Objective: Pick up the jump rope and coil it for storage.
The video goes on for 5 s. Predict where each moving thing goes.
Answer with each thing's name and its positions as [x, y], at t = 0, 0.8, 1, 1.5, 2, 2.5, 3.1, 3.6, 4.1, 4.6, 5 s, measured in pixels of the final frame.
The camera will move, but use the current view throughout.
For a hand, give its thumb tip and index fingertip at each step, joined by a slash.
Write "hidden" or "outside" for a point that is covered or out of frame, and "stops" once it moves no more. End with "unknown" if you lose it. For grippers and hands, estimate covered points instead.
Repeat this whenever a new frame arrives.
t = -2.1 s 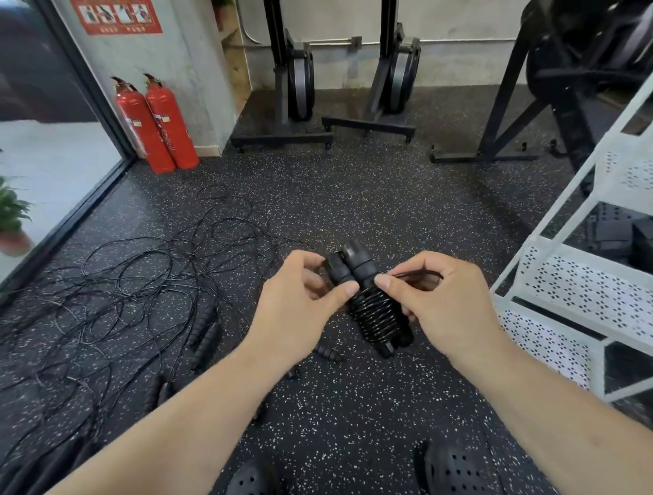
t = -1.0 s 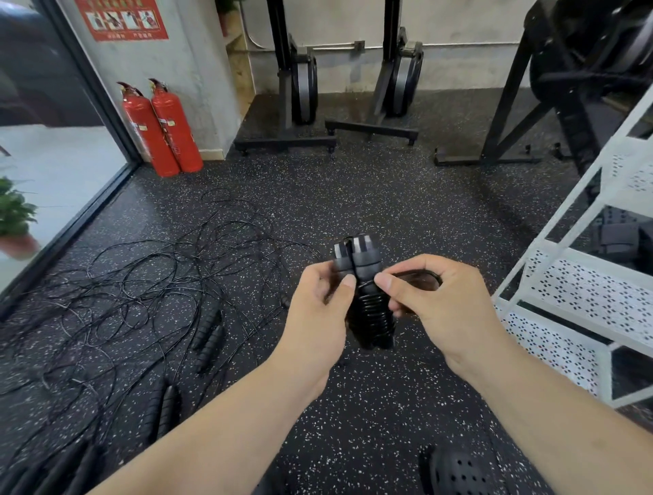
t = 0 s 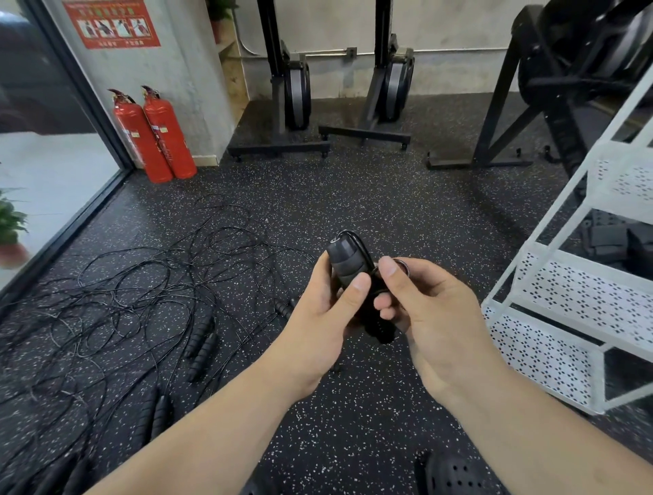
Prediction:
black jump rope: [362, 287] [353, 287] [349, 288] [357, 285] [364, 288] [351, 300] [339, 295] [380, 274] outside hidden hidden
left hand: [366, 279]/[367, 261] [356, 276]/[351, 241] [352, 272]/[346, 243] [356, 282]/[351, 247] [358, 281]/[367, 260] [347, 268]/[362, 264] [338, 266]/[348, 262] [379, 260]/[382, 237] [584, 298]/[615, 255] outside outside
right hand: [384, 267]/[379, 266] [378, 266]/[368, 249] [371, 266]/[365, 249] [375, 271]/[379, 248] [376, 267]/[370, 256] [371, 282]/[375, 273] [373, 277]/[363, 263] [395, 264]/[394, 257] [610, 245]/[558, 243] outside unknown

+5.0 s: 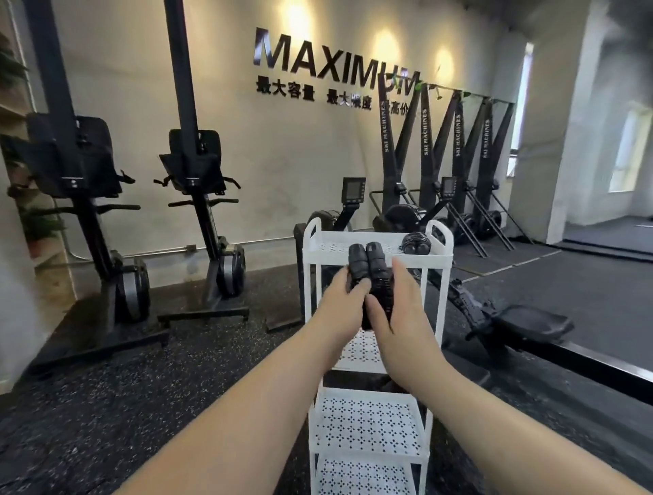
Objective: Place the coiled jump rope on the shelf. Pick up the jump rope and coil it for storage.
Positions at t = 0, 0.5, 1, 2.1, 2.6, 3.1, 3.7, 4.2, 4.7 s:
black jump rope: [371, 282] [388, 224] [381, 243] hidden [389, 239] stops
left hand: [363, 279]/[368, 263] [374, 234]/[376, 224] [372, 282]/[370, 238] [345, 282]/[342, 231] [184, 396]/[179, 314] outside outside outside outside
right hand: [369, 296]/[394, 256] [386, 241]/[399, 217] [387, 246]/[390, 238] [362, 244]/[374, 233] [221, 349]/[236, 320] outside outside outside outside

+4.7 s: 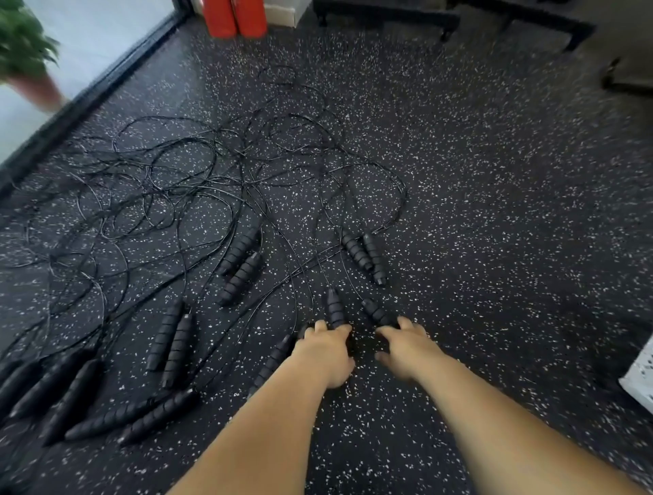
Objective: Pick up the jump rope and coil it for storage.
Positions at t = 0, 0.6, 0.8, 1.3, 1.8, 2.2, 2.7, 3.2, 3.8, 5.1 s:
black jump rope: [357, 314] [353, 317] [351, 319] [342, 337] [361, 267] outside hidden outside [549, 273] outside
left hand: [352, 359]/[350, 321] [361, 363]/[347, 335] [361, 353]/[343, 329] [350, 329]/[334, 339] [356, 285]/[341, 265] unknown
right hand: [373, 351]/[376, 326] [368, 356]/[364, 328] [366, 352]/[362, 329] [353, 356]/[353, 337] [368, 283]/[372, 256] unknown

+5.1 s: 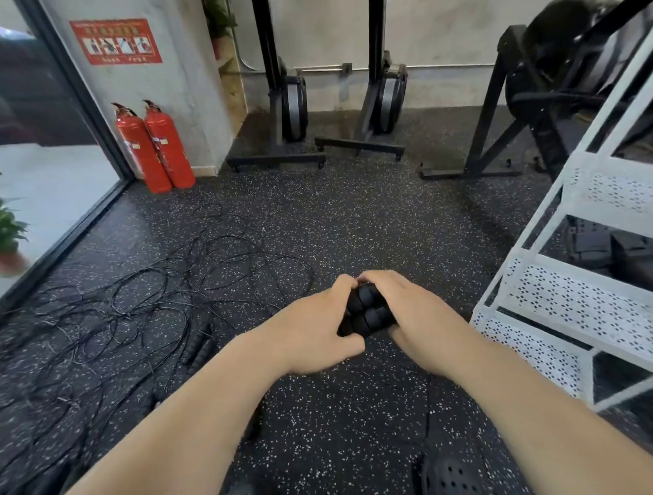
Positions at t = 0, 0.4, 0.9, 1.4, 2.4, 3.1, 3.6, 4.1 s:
black jump rope: [365, 310] [369, 304] [292, 260] [338, 281] [332, 284] [342, 293] [319, 286] [296, 275]
left hand: [359, 337]/[360, 298] [362, 325]/[357, 275] [302, 269]/[298, 258] [354, 304]/[358, 276] [344, 304]/[349, 284] [358, 311]/[361, 293] [338, 298]/[337, 278] [313, 286]/[313, 270]
right hand: [391, 319]/[358, 275] [385, 314]/[363, 281] [426, 247]/[413, 256] [367, 286]/[358, 290] [358, 284]/[357, 295] [354, 284]/[348, 294] [368, 271]/[370, 289] [380, 265]/[379, 283]

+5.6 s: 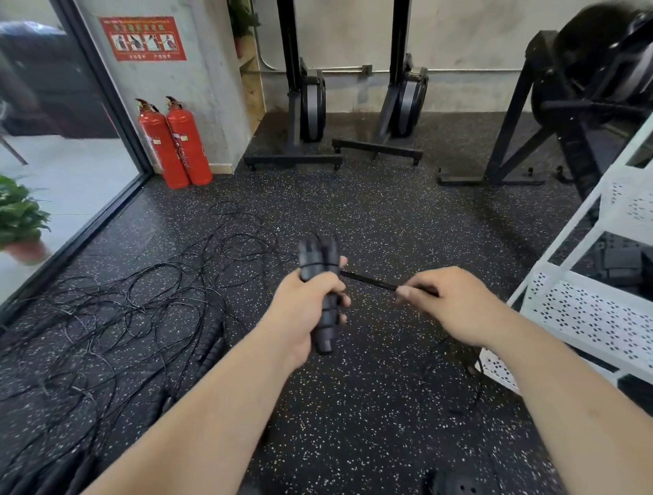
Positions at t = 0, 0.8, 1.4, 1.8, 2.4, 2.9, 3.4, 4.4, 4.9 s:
black jump rope: [322, 291] [338, 300] [362, 314] [339, 296] [319, 264] [312, 288] [313, 293] [369, 297] [369, 307]
left hand: [343, 289]/[347, 265] [360, 298]/[356, 282] [381, 315]/[385, 302] [340, 315]/[344, 300] [353, 279]/[334, 264] [334, 258]/[323, 264] [310, 256]/[332, 266] [385, 318]/[368, 268] [374, 323]/[367, 281]
right hand: [399, 288]/[400, 304] [399, 286]/[399, 301] [383, 300]/[394, 315] [396, 331]/[398, 269] [420, 251]/[407, 262] [349, 294]/[336, 282] [330, 308]/[326, 278] [393, 262]/[370, 297] [389, 254]/[389, 303]

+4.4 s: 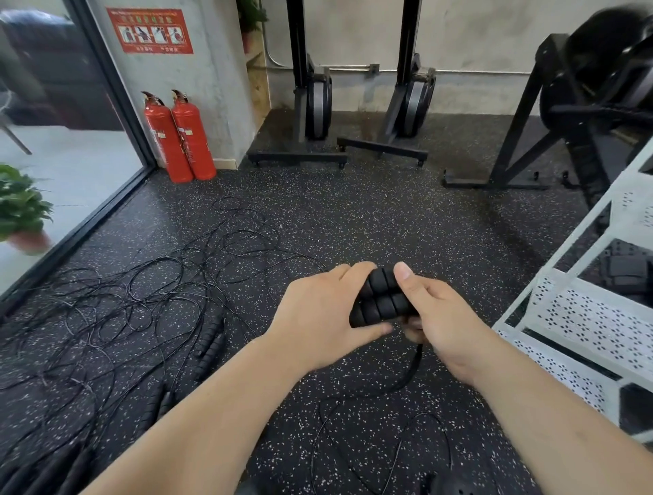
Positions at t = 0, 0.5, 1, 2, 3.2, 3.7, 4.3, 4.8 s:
black jump rope: [375, 298] [374, 308] [383, 307] [398, 348] [334, 313] [394, 362] [354, 283] [346, 301]
left hand: [391, 320]/[375, 269] [379, 325]/[373, 282] [392, 331]/[384, 295] [404, 381]/[397, 324] [341, 334]/[322, 303] [399, 401]/[387, 338] [367, 302]/[345, 274] [350, 323]/[338, 285]
right hand: [401, 263]/[376, 298] [396, 255]/[394, 305] [406, 312]/[404, 334] [412, 301]/[413, 305] [354, 334]/[360, 340] [404, 336]/[407, 325] [391, 315]/[396, 344] [398, 302]/[398, 301]

